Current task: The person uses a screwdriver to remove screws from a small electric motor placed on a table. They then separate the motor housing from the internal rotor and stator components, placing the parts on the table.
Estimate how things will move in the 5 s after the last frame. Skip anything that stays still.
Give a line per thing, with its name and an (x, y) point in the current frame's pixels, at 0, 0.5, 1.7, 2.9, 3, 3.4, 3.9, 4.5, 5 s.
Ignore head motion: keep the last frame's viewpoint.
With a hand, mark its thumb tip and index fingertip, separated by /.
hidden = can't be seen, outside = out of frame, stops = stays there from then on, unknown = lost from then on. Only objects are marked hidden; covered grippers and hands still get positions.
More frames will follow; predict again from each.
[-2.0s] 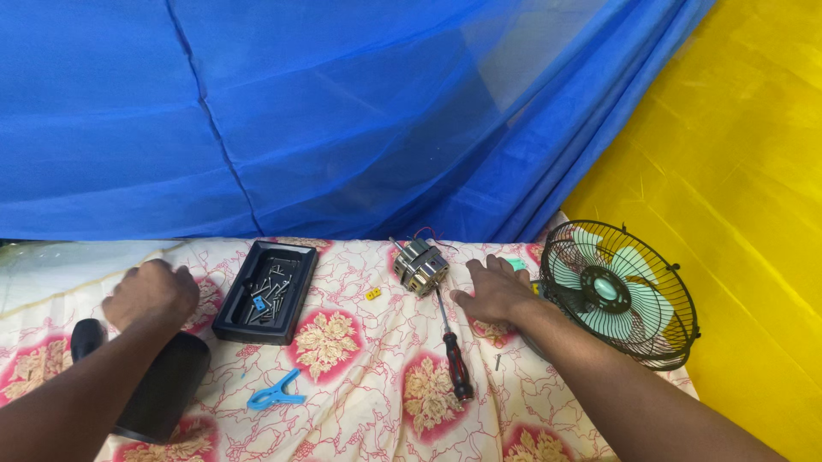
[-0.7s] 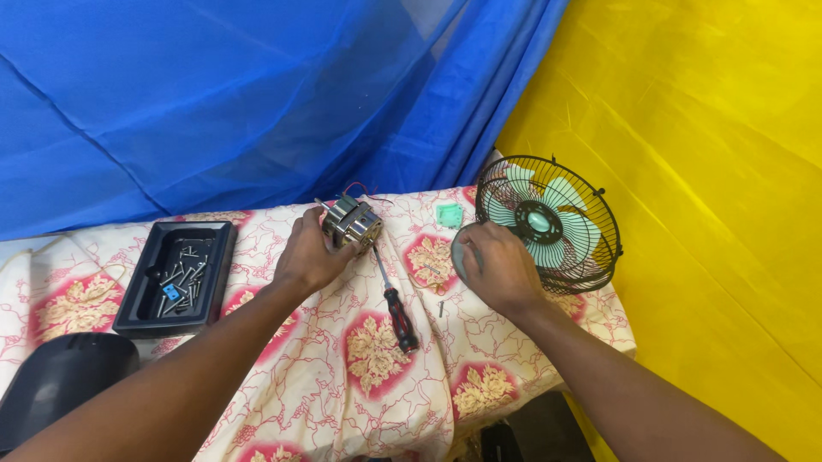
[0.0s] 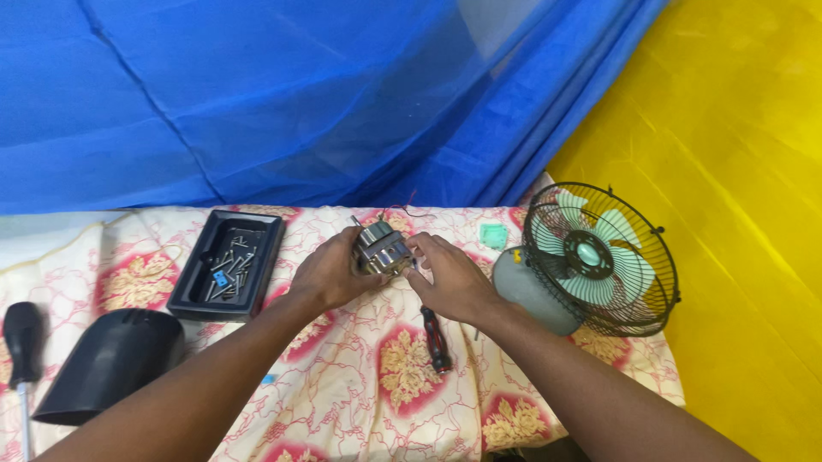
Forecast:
small metal electric motor with wires: (383, 249) (367, 251) (352, 247) (378, 241) stops
black-handled screwdriver: (23, 372) (23, 372) (312, 157) (435, 291) (428, 290) (419, 289) (426, 298) (429, 291) (419, 260)
left hand: (388, 281)/(359, 234) (109, 233)/(100, 240) (338, 164)/(334, 111) (379, 266)/(349, 219) (378, 266)/(346, 218) (374, 263)/(352, 235) (370, 252)/(354, 232) (370, 252)/(358, 237) (373, 259)/(357, 240)
right hand: (408, 275)/(408, 245) (384, 258)/(393, 232) (404, 208)/(361, 242) (430, 286)/(424, 294) (424, 289)/(419, 296) (414, 291)/(412, 298) (422, 302)/(422, 302) (428, 297)/(427, 296) (419, 273)/(419, 268)

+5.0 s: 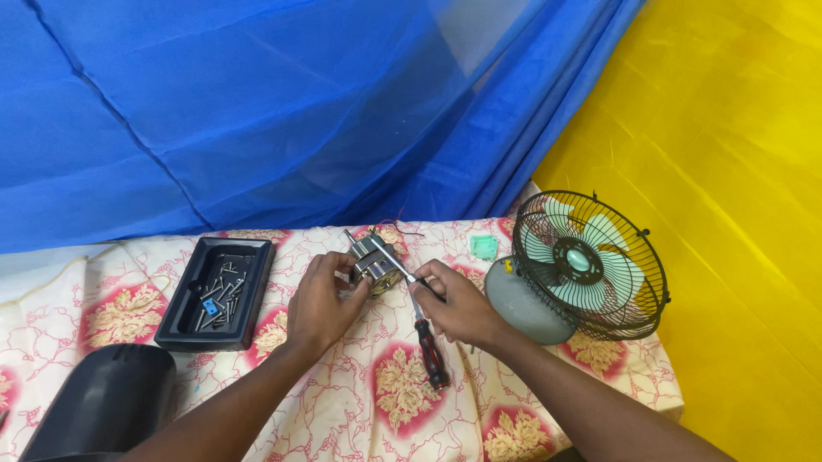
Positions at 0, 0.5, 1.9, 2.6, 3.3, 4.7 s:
small metal electric motor with wires: (375, 261) (369, 258) (371, 260) (369, 262) (368, 269) (359, 255)
black-handled screwdriver: (415, 280) (414, 270) (366, 290) (348, 299) (378, 301) (428, 289)
left hand: (368, 281)/(351, 264) (354, 287)/(341, 255) (337, 287)/(330, 284) (337, 265)/(341, 273) (259, 254)/(250, 250) (381, 276)/(333, 245)
right hand: (416, 293)/(416, 288) (402, 281)/(413, 275) (380, 290)/(374, 282) (362, 298)/(351, 279) (393, 302)/(381, 279) (426, 302)/(438, 286)

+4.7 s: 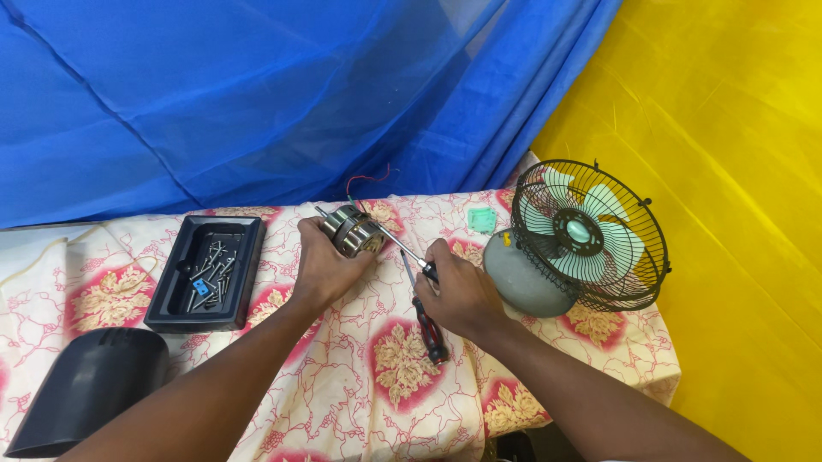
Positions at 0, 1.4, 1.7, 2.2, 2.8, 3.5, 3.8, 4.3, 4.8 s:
left hand: (374, 252)/(324, 221) (387, 248)/(362, 204) stops
right hand: (421, 278)/(433, 260) (425, 279)/(434, 264) (422, 277)/(429, 270) (423, 281)/(427, 273) (418, 275)/(416, 280) (417, 277)/(419, 261) (420, 271)/(428, 273) (419, 274)/(431, 261) (423, 264)/(443, 287)

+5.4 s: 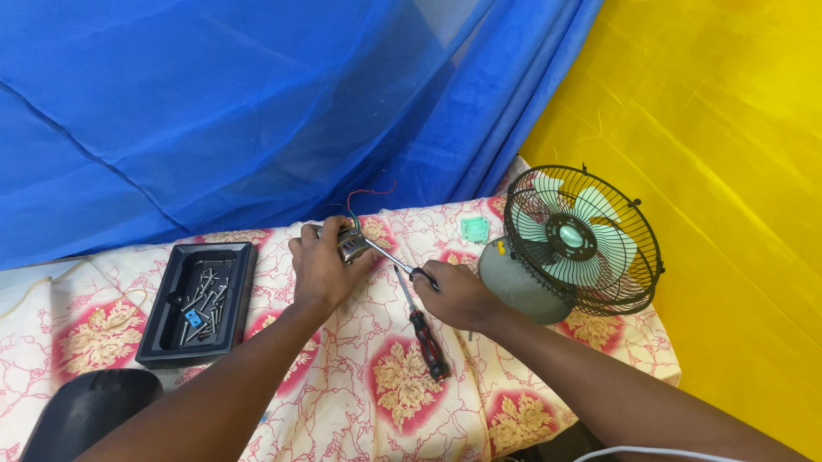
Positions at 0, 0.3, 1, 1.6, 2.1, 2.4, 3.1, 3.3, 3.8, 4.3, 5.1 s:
black-handled screwdriver: (414, 271) (409, 272) (412, 281) (413, 285) (407, 289) (408, 288) (407, 289) (406, 288) (410, 282) stops
right hand: (413, 277)/(425, 286) (411, 288)/(423, 282) (412, 294)/(426, 287) (416, 293)/(422, 303) (407, 299)/(420, 301) (410, 301)/(419, 299) (406, 303)/(423, 300) (403, 299)/(423, 301) (411, 293)/(420, 285) (410, 294)/(423, 298) (415, 294)/(423, 301)

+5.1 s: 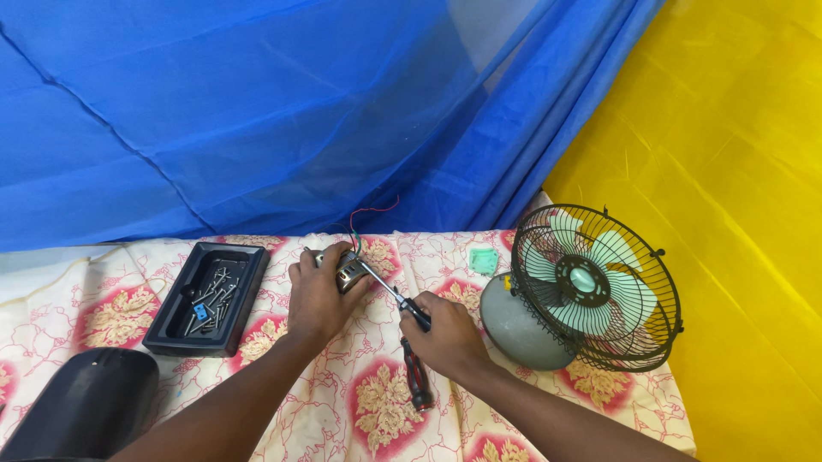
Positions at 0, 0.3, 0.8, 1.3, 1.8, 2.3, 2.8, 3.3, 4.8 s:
right hand: (406, 316)/(413, 324) (407, 318)/(416, 326) (403, 307)/(401, 327) (396, 311)/(398, 316) (392, 305)/(395, 327) (396, 307)/(403, 323) (397, 308)/(401, 326) (404, 303)/(405, 325) (403, 311)/(418, 313)

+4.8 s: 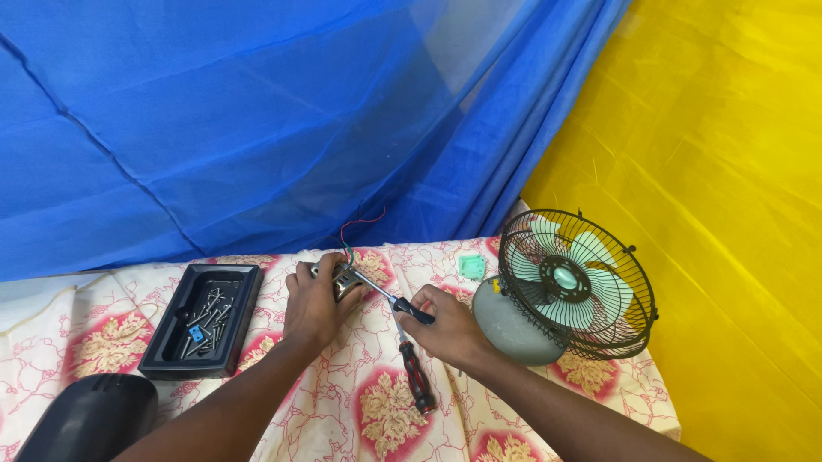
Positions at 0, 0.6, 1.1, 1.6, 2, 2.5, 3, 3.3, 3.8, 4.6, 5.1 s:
right hand: (401, 318)/(415, 319) (400, 311)/(407, 310) (392, 303)/(409, 333) (385, 318)/(407, 336) (400, 307)/(405, 329) (393, 313)/(411, 336) (393, 317)/(415, 320) (404, 308)/(409, 334) (390, 311)/(408, 327) (394, 316)/(412, 330) (398, 322)/(421, 320)

